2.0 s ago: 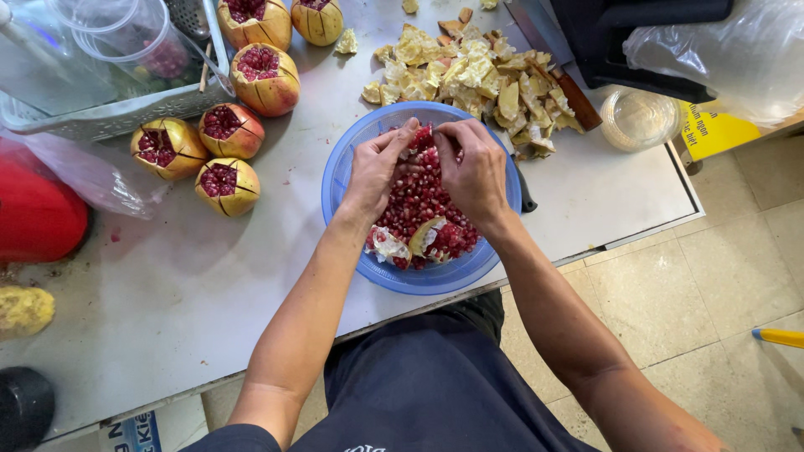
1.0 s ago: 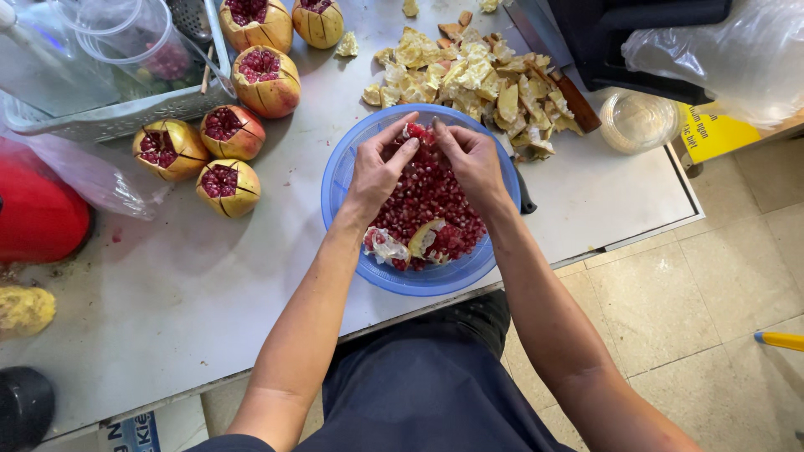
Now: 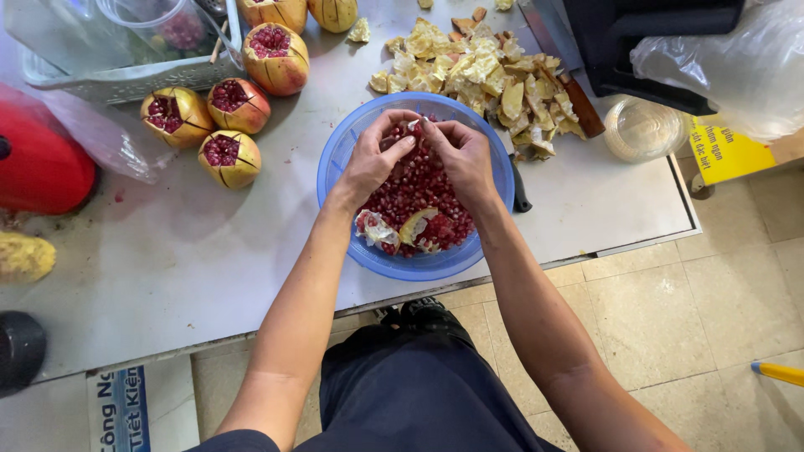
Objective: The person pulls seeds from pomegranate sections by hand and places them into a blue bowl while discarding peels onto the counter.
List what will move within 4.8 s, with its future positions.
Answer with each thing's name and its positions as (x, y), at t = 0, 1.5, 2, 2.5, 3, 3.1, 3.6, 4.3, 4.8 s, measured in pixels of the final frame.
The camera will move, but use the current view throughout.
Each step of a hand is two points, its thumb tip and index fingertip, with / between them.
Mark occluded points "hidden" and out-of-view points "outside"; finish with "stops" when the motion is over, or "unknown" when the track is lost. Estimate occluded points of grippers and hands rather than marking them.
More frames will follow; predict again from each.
small pomegranate section: (413, 127) (420, 134) (414, 136) (422, 149) (404, 133) (404, 134) (404, 128) (406, 126) (413, 137)
left hand: (413, 139)/(418, 120) (416, 144)/(422, 128) (416, 146)/(414, 121) (415, 153)/(424, 131) (405, 146)/(409, 121) (405, 145)/(404, 121) (398, 133)/(403, 119) (401, 134)/(399, 113) (408, 143)/(411, 124)
right hand: (430, 126)/(423, 132) (442, 131)/(430, 143) (431, 141)/(430, 136) (443, 128)/(435, 133) (517, 95)/(523, 87) (524, 92)/(533, 77) (419, 132)/(418, 117) (443, 119)/(429, 119) (418, 132)/(419, 117)

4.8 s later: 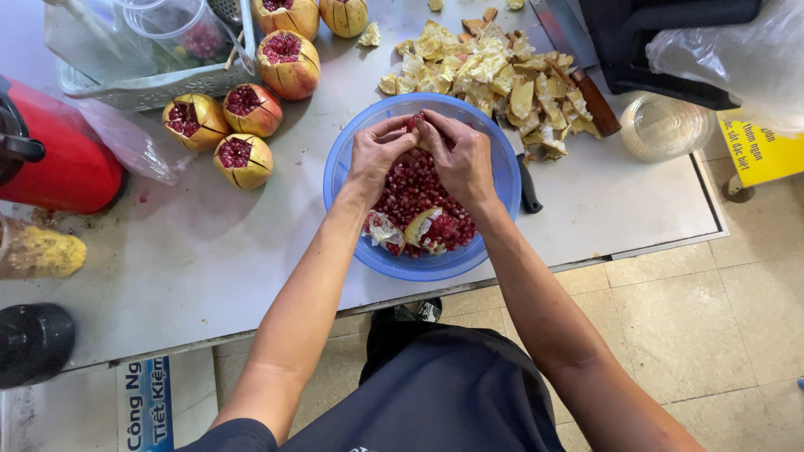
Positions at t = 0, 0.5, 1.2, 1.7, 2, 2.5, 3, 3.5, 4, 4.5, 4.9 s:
left hand: (414, 137)/(417, 120) (413, 139)/(415, 121) (397, 131)/(413, 118) (417, 139)/(422, 134) (411, 136)/(420, 130) (414, 136)/(424, 131) (397, 121)/(403, 121) (405, 126)/(403, 112) (403, 125)/(389, 121) (413, 131)/(400, 132) (420, 135)/(405, 138)
right hand: (421, 124)/(423, 111) (421, 125)/(423, 113) (443, 117)/(429, 117) (430, 128)/(431, 123) (442, 121)/(433, 116) (440, 122)/(429, 129) (416, 141)/(415, 127) (426, 130)/(428, 114) (421, 137)/(420, 121) (431, 135)/(431, 125) (439, 132)/(434, 125)

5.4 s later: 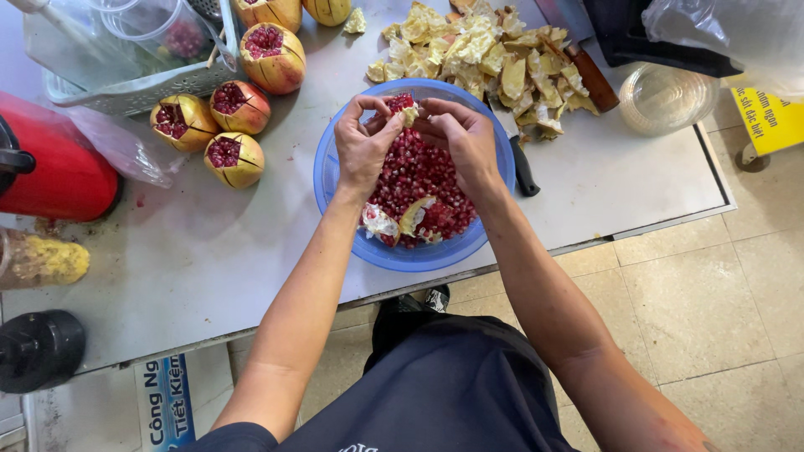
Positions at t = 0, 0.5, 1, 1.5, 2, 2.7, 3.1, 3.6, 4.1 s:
left hand: (402, 115)/(387, 110) (403, 123)/(393, 85) (398, 115)/(402, 95) (401, 122)/(410, 97) (405, 125)/(415, 102) (405, 127)/(417, 103) (402, 125)/(412, 100) stops
right hand: (441, 118)/(425, 105) (422, 113)/(419, 109) (428, 108)/(420, 112) (424, 109)/(418, 114) (421, 109)/(420, 120) (427, 110)/(420, 121) (437, 102)/(426, 115) (424, 109)/(419, 111) (424, 107)/(422, 109)

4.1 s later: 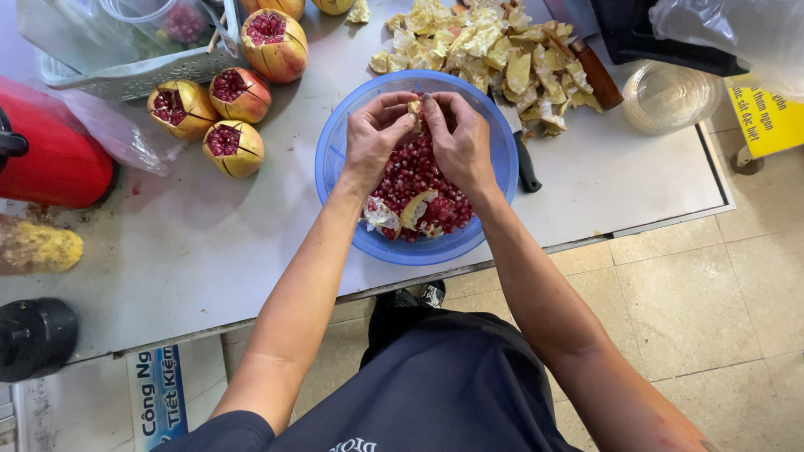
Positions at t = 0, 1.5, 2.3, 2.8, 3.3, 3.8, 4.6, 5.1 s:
small pomegranate section: (416, 112) (420, 107) (403, 104) (404, 66) hidden hidden hidden hidden
pomegranate section with yellow rind: (425, 210) (425, 210) (425, 210) (425, 210) (425, 210) (425, 210) (406, 127) (398, 94)
left hand: (413, 116)/(415, 99) (416, 119)/(411, 101) (400, 117)/(391, 96) (397, 77)/(393, 55) (484, 40)/(488, 2) (410, 96)/(409, 56) (375, 99)/(389, 108) (362, 82)/(393, 91)
right hand: (429, 102)/(427, 104) (444, 93)/(427, 95) (427, 98)/(418, 105) (428, 118)/(427, 100) (494, 110)/(495, 96) (444, 109)/(444, 95) (414, 126)/(415, 125) (402, 101)/(406, 92)

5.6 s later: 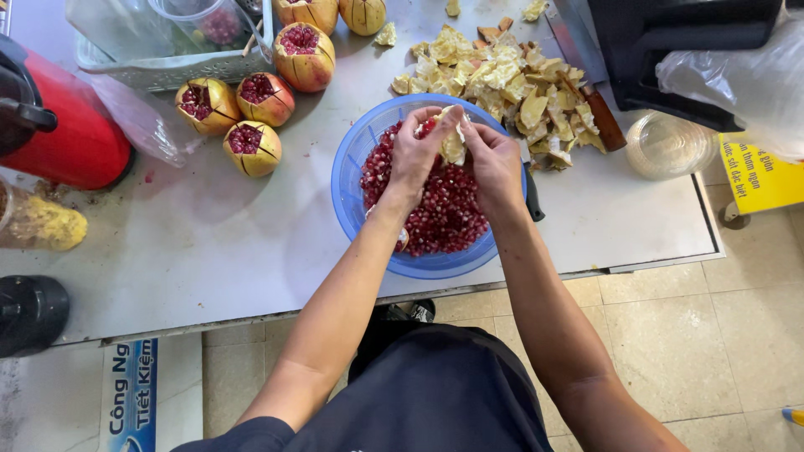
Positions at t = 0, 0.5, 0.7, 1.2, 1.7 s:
pomegranate section with yellow rind: (446, 136) (439, 141) (430, 147) (440, 147) (438, 152)
torn piece of pale yellow peel: hidden (466, 120) (483, 127) hidden hidden
left hand: (452, 115)/(443, 114) (432, 118)/(445, 110) (423, 124)/(440, 121) (431, 133)/(434, 133) (427, 132)/(426, 131)
right hand: (466, 121)/(452, 126) (487, 112)/(478, 108) (497, 121)/(485, 120) (452, 140)/(452, 123) (455, 147)/(448, 130)

